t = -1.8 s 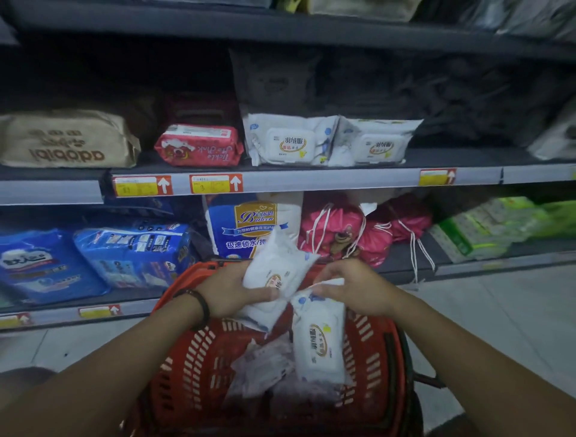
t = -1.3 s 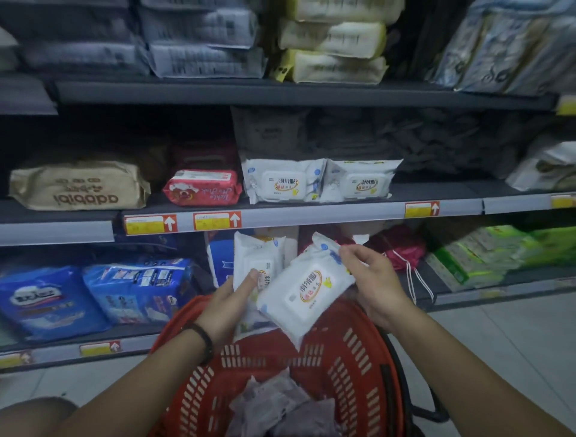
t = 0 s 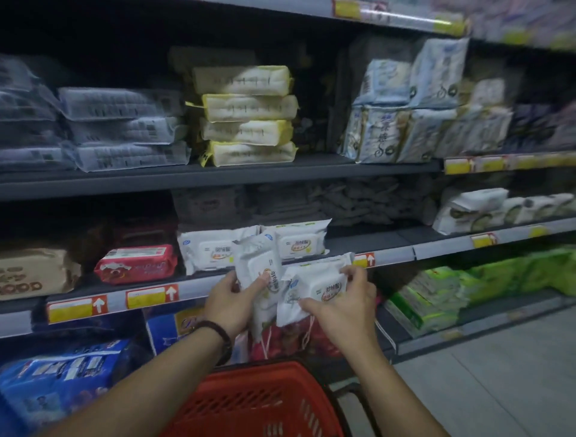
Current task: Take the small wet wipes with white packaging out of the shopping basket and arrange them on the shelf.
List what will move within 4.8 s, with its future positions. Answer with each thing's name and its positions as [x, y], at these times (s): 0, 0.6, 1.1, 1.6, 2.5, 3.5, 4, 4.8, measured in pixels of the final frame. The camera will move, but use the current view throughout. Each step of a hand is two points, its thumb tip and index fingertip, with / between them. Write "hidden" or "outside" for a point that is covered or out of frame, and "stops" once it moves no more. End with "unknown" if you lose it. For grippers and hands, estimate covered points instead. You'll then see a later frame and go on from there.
small white wet wipes pack: [315, 287] [365, 228] [345, 220] [364, 217] hidden hidden hidden hidden
small white wet wipes pack: [258, 275] [308, 269] [311, 264] [331, 249] [364, 221] [355, 230] stops
left hand: [269, 271]/[265, 273] [324, 267]/[310, 259] [331, 266]/[315, 259] [341, 247]/[336, 241] [357, 248]/[351, 242] [226, 429]/[229, 429] outside outside
right hand: [302, 303]/[337, 270] [349, 232]/[386, 219] [336, 230]/[363, 219] [357, 249]/[368, 246] [361, 223]/[392, 209] [275, 332]/[289, 332] outside outside

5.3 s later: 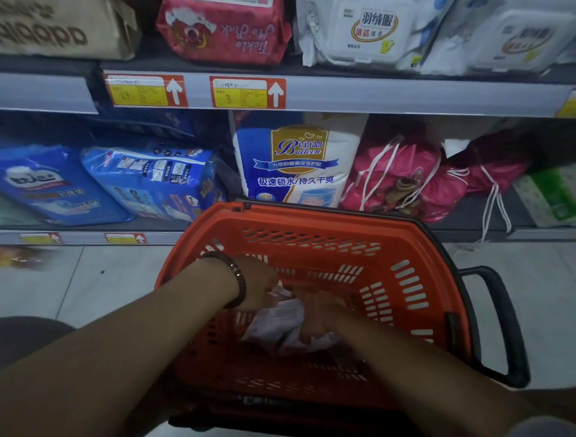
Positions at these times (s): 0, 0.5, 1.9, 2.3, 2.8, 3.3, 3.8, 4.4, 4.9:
small white wet wipes pack: [308, 333] [369, 333] [396, 188] [406, 148] [389, 151] outside outside outside outside
small white wet wipes pack: [275, 317] [326, 281] [299, 172] [290, 142] [297, 132] [487, 57] [571, 54] outside outside
left hand: [278, 300]/[274, 290] [314, 307]/[317, 252] [307, 166]/[313, 164] [337, 149]/[331, 129] [342, 158]/[314, 130] [534, 71]/[497, 48] outside/[568, 39] outside outside
right hand: [300, 342]/[290, 294] [354, 332]/[329, 265] [399, 196]/[387, 173] [383, 169]/[376, 143] [349, 177]/[425, 137] outside outside outside outside

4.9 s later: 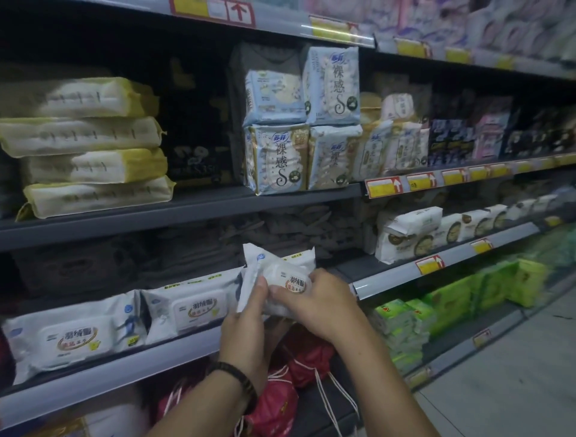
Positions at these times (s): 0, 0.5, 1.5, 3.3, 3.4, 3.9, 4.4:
small white wet wipes pack: [301, 261] [281, 272] [279, 270] hidden hidden [279, 280] [279, 280]
small white wet wipes pack: [277, 283] [360, 262] [335, 244] hidden hidden hidden [297, 260]
left hand: [265, 278]/[276, 284] [315, 316]/[317, 295] [288, 331]/[299, 298] outside outside outside outside
right hand: [268, 288]/[295, 290] [349, 269]/[388, 249] [327, 256]/[344, 246] outside outside outside outside

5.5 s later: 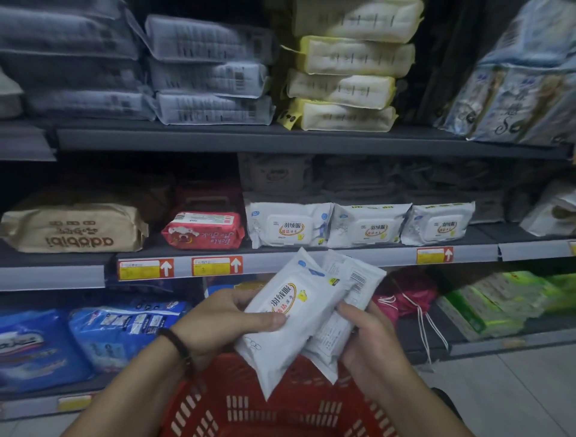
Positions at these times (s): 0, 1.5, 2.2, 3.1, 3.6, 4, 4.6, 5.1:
small white wet wipes pack: [344, 308] [296, 304] [306, 288] [446, 257] [516, 233] [501, 215] [546, 214] hidden
small white wet wipes pack: [286, 314] [260, 322] [284, 342] [380, 271] [447, 244] [470, 244] [500, 221] [514, 218]
left hand: [286, 332]/[287, 313] [285, 281]/[289, 290] [268, 266]/[308, 293] [389, 289]/[384, 267] [448, 248]/[448, 226] [468, 248]/[473, 228] [491, 228]/[494, 213] [505, 227]/[511, 210]
right hand: [332, 307]/[331, 285] [304, 346]/[301, 266] [292, 306]/[327, 268] [428, 274]/[471, 234] [492, 237]/[545, 233] [479, 222]/[527, 212] [547, 215]/[552, 213] [504, 229]/[517, 206]

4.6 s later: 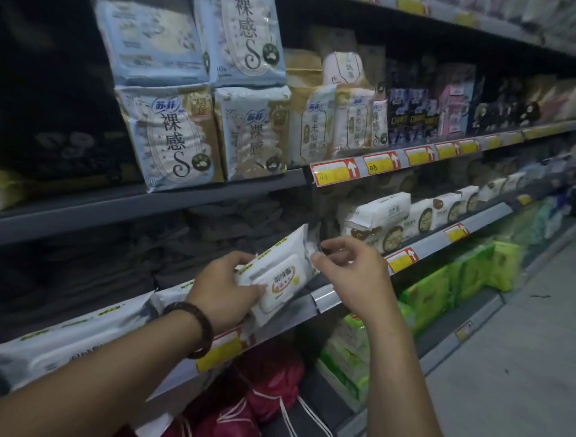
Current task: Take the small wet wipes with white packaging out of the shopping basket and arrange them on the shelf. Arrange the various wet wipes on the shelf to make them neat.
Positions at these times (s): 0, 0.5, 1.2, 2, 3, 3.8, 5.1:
small white wet wipes pack: [176, 297] [176, 297] [176, 297] [215, 292] [220, 297] stops
small white wet wipes pack: [279, 275] [306, 259] [303, 256] [313, 263] stops
left hand: [264, 290]/[262, 269] [293, 278]/[294, 254] [315, 315]/[304, 260] [234, 373]/[220, 300] outside/[82, 352] outside outside
right hand: [314, 254]/[322, 249] [299, 278]/[305, 245] [311, 290]/[309, 248] [221, 328]/[229, 281] [120, 422]/[123, 330] outside outside

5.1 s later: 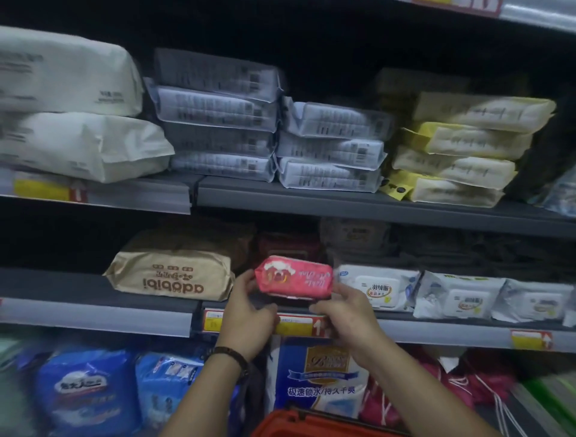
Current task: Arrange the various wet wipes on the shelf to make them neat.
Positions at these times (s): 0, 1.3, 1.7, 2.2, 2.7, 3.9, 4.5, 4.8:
red cartoon wet wipes pack: [294, 278] [303, 303] [292, 284] [290, 281] [293, 285] [282, 285] stops
beige adabibi wet wipes pack: [171, 273] [171, 273] [171, 273] [171, 273] [171, 273] [186, 277] [188, 275] [190, 277]
left hand: [272, 311]/[259, 274] [283, 292]/[262, 286] [282, 287]/[268, 271] [271, 293]/[268, 272] [275, 304]/[266, 284] [122, 279]/[100, 252] [147, 313]/[127, 252] [142, 290]/[110, 252]
right hand: [310, 312]/[312, 296] [305, 311]/[350, 261] [313, 297]/[317, 297] [306, 285]/[310, 283] [315, 294]/[317, 286] [215, 293]/[231, 256] [171, 332]/[214, 267] [184, 328]/[210, 276]

